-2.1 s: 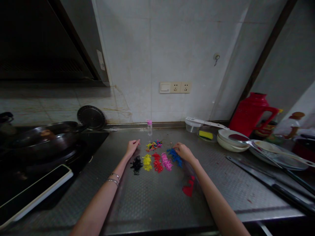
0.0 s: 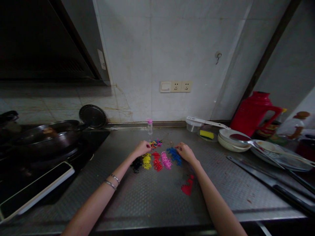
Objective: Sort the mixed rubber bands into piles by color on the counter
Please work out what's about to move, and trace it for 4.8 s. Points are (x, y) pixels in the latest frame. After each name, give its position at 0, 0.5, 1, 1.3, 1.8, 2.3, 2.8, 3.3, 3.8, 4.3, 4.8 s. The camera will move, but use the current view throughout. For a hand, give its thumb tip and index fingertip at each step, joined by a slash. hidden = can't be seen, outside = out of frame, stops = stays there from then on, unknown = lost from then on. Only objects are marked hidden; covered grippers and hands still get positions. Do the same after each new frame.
pink rubber band: hidden hidden hidden hidden (161, 145) (161, 145) (164, 149) (166, 152) hidden hidden hidden
yellow rubber band: hidden hidden hidden hidden hidden hidden hidden hidden (147, 147) (147, 147) (144, 153)
left hand: (150, 149)/(152, 150) (153, 150)/(154, 151) (136, 146)/(136, 147) (135, 146)/(136, 147) (135, 146)/(135, 146) (134, 146)/(135, 147) (135, 146)/(135, 147) (136, 147)/(137, 147) (145, 149)/(147, 148) (146, 149)/(147, 149) (142, 152)/(144, 152)
right hand: (178, 149)/(175, 148) (179, 149)/(175, 148) (178, 149)/(174, 149) (173, 150)/(170, 149) (163, 146)/(163, 147) (162, 145)/(162, 146) (166, 148)/(164, 148) (168, 151)/(166, 150) stops

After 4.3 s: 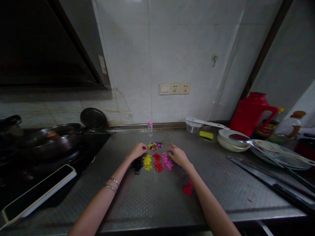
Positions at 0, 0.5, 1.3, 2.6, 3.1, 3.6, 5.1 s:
yellow rubber band: (148, 148) (144, 155) hidden hidden hidden hidden hidden
yellow rubber band: hidden hidden hidden (152, 141) (149, 154) hidden hidden
left hand: (146, 150)/(148, 151) (143, 154)/(145, 154) (133, 149)/(135, 148) (132, 150)/(135, 148) (132, 150)/(135, 148) (143, 148)/(144, 148) (142, 149)/(143, 150)
right hand: (169, 152)/(167, 152) (169, 153)/(167, 153) (156, 146)/(155, 146) (152, 143)/(151, 143) (149, 156)/(148, 155) (156, 149)/(155, 148) unknown

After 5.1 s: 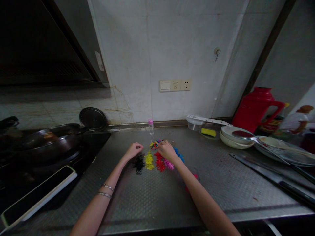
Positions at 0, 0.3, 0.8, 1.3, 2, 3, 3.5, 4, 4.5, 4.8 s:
left hand: (143, 148)/(144, 149) (140, 146)/(142, 147) (140, 146)/(141, 147) (139, 146)/(141, 147) (143, 147)/(144, 148) (155, 146)/(157, 147) (155, 142)/(155, 142) (155, 147)/(156, 148) (154, 141)/(155, 142) (155, 144)/(156, 145)

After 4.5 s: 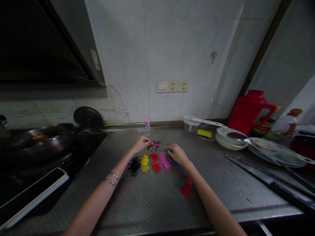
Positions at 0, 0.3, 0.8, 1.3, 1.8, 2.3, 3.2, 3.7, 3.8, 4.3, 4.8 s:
red rubber band: (151, 143) (152, 145) (153, 155) (153, 155) hidden hidden hidden hidden hidden hidden hidden
black rubber band: hidden hidden hidden hidden hidden hidden (155, 145) (154, 143) (155, 144) (134, 157) hidden
left hand: (150, 142)/(151, 143) (151, 145)/(152, 146) (153, 156)/(153, 157) (152, 156)/(153, 156) (141, 148)/(142, 148) (141, 148)/(142, 149) (137, 148)/(138, 149) (134, 147)/(136, 148) (134, 147)/(135, 148) (133, 147)/(135, 148) (137, 148)/(139, 149)
right hand: (168, 150)/(166, 150) (168, 150)/(166, 150) (169, 151)/(166, 150) (169, 151)/(166, 150) (155, 158)/(152, 156) (152, 161)/(151, 158) (158, 148)/(155, 149) (156, 147)/(156, 148) (155, 146)/(155, 147) (135, 157)/(135, 156) (162, 151)/(159, 151)

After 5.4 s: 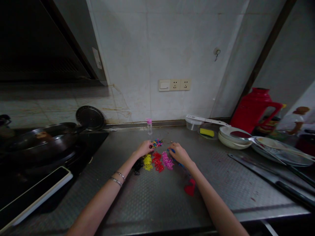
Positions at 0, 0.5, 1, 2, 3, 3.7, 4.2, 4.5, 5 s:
yellow rubber band: hidden (151, 144) (148, 145) (146, 150) hidden hidden hidden hidden hidden
pink rubber band: hidden hidden hidden hidden hidden hidden (154, 146) (155, 145) (163, 147)
left hand: (154, 149)/(154, 149) (151, 144)/(151, 145) (148, 147)/(149, 147) (145, 150)/(147, 151) (140, 149)/(141, 149) stops
right hand: (171, 150)/(168, 149) (171, 150)/(168, 150) (171, 150)/(168, 150) (170, 151)/(168, 151) (155, 149)/(153, 149) (155, 147)/(154, 147) (156, 148)/(156, 150) (156, 147)/(156, 149) (164, 148)/(163, 149)

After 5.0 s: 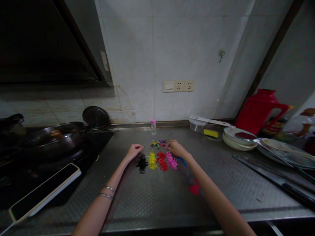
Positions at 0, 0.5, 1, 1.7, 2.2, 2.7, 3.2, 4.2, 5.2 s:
black rubber band: hidden hidden (152, 144) (149, 145) (140, 149) (143, 150) (142, 153) hidden hidden
left hand: (143, 147)/(144, 148) (146, 149)/(146, 149) (150, 146)/(152, 145) (147, 145)/(148, 145) (138, 150)/(139, 150) (141, 151)/(141, 152) (141, 153)/(142, 154) (137, 153)/(139, 152) (139, 154)/(142, 154)
right hand: (168, 147)/(167, 149) (174, 149)/(171, 149) (176, 149)/(173, 149) (176, 149)/(173, 149) (171, 150)/(168, 148) (145, 155)/(146, 151) (144, 156)/(146, 152) (164, 145)/(163, 144) (166, 143)/(167, 143)

